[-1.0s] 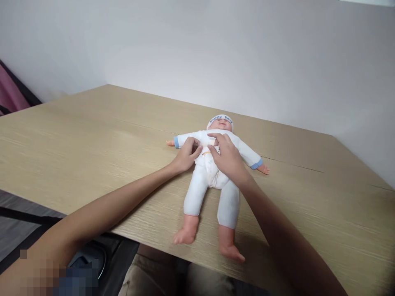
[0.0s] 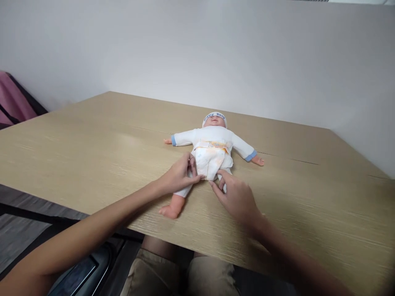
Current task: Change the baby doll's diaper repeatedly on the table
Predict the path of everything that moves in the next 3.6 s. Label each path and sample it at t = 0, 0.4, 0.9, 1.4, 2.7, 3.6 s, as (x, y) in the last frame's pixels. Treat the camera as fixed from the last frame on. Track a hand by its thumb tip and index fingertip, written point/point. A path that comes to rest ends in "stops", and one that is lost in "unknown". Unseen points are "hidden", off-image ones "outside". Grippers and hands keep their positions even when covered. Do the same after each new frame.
left hand: (204, 175)/(192, 165) (205, 175)/(192, 175) (203, 173)/(200, 173) (201, 171)/(191, 164) (199, 162)/(200, 162) (200, 158)/(198, 167)
right hand: (213, 180)/(215, 180) (215, 179)/(215, 182) (219, 185)/(215, 178) (220, 174)/(229, 174) (218, 172)/(221, 176) (217, 172)/(222, 180)

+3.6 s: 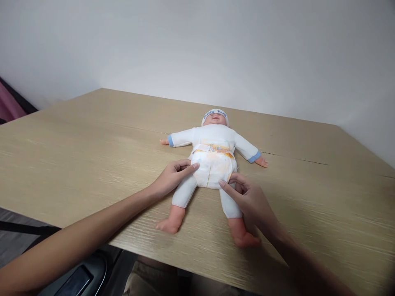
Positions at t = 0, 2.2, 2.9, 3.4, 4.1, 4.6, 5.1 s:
baby doll in white outfit: (214, 156) outside outside outside outside outside outside
white diaper with orange print: (213, 166) outside outside outside outside outside hidden
left hand: (200, 164)/(199, 173) outside outside unknown
right hand: (220, 180)/(225, 188) outside outside outside outside outside unknown

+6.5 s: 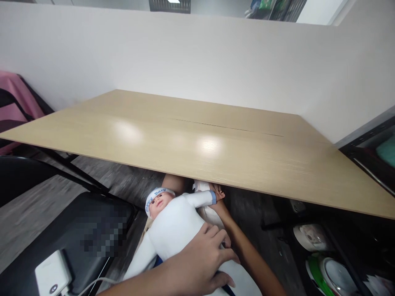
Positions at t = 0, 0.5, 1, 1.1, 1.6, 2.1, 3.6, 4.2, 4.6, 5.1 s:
baby doll in white outfit: (188, 238) (186, 236) (185, 236) (185, 236) (182, 236) (172, 244) (210, 146) (211, 131) stops
white diaper with orange print: hidden (214, 209) (210, 196) stops
left hand: (241, 288)/(240, 261) (241, 291)/(238, 261) (241, 290)/(239, 261) (240, 290)/(238, 260) (224, 286)/(230, 263) (150, 267)/(142, 233) (190, 132)/(180, 130) (190, 122)/(185, 115) (190, 121)/(186, 117) (190, 122)/(186, 119)

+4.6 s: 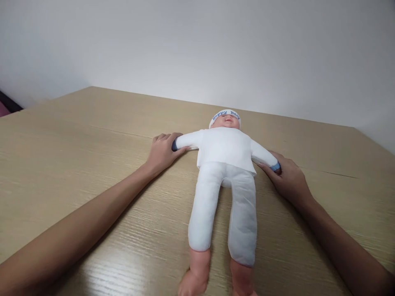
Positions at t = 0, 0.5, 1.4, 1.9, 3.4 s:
baby doll in white outfit: (226, 163) (225, 162) (233, 186) stops
left hand: (190, 147)/(182, 137) (189, 150)/(182, 140) outside unknown
right hand: (261, 162)/(263, 152) (263, 163)/(264, 153) outside unknown

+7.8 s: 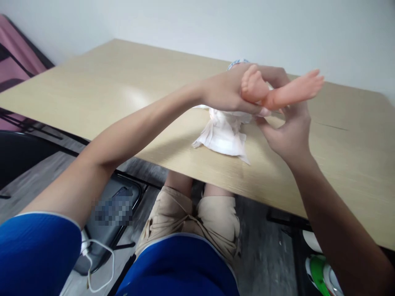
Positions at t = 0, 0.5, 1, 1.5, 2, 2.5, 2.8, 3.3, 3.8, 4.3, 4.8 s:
baby doll in white outfit: (247, 92) (242, 100) (242, 97) stops
white diaper with orange print: (223, 133) (223, 133) (223, 133) (227, 137) (237, 103) (234, 114) (232, 120) (229, 121) (229, 119) (232, 115) (227, 118)
left hand: (271, 115)/(287, 97) (220, 118)/(222, 112) (193, 137)/(211, 139) (209, 147)/(212, 139) (234, 77)/(228, 86) (230, 88)/(223, 100) (236, 79)/(239, 80) (255, 120)/(256, 107) (252, 121)/(258, 100) (213, 108)/(219, 104) (204, 109)/(195, 114)
right hand: (253, 114)/(269, 86) (259, 126)/(256, 112) (261, 147)/(243, 145) (237, 152)/(235, 141) (260, 91)/(257, 101) (252, 97)/(246, 109) (260, 120)/(262, 124) (264, 123)/(269, 133) (250, 101)/(252, 110) (251, 112)/(245, 100) (223, 103)/(225, 99)

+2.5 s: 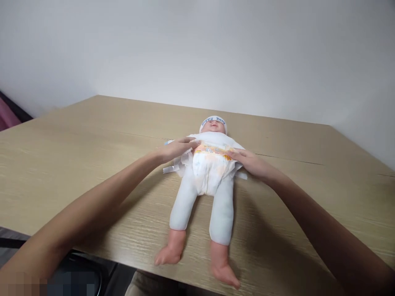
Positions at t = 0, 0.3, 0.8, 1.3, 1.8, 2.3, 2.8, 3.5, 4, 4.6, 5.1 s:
white diaper with orange print: (210, 166) (210, 169) (207, 172) (206, 172) (207, 172) (204, 171) (207, 171) (210, 171) (209, 171) (207, 165) (207, 167)
left hand: (201, 141)/(197, 151) (204, 136)/(208, 135) (234, 172)/(232, 156) (231, 173)/(232, 149) (184, 166)/(191, 159) (177, 162)/(168, 168) (203, 144)/(204, 153) (178, 146)/(176, 143) (198, 203)/(194, 195) (199, 183)/(195, 184) (197, 181)/(187, 170)
right hand: (225, 149)/(223, 157) (239, 169)/(242, 171) (244, 172)/(252, 181) (224, 154)/(228, 161) (227, 169)/(218, 156) (195, 159)/(197, 153) (200, 152)/(198, 143) (246, 149)/(246, 146) (217, 205)/(217, 203) (209, 191)/(208, 184) (214, 182)/(224, 176)

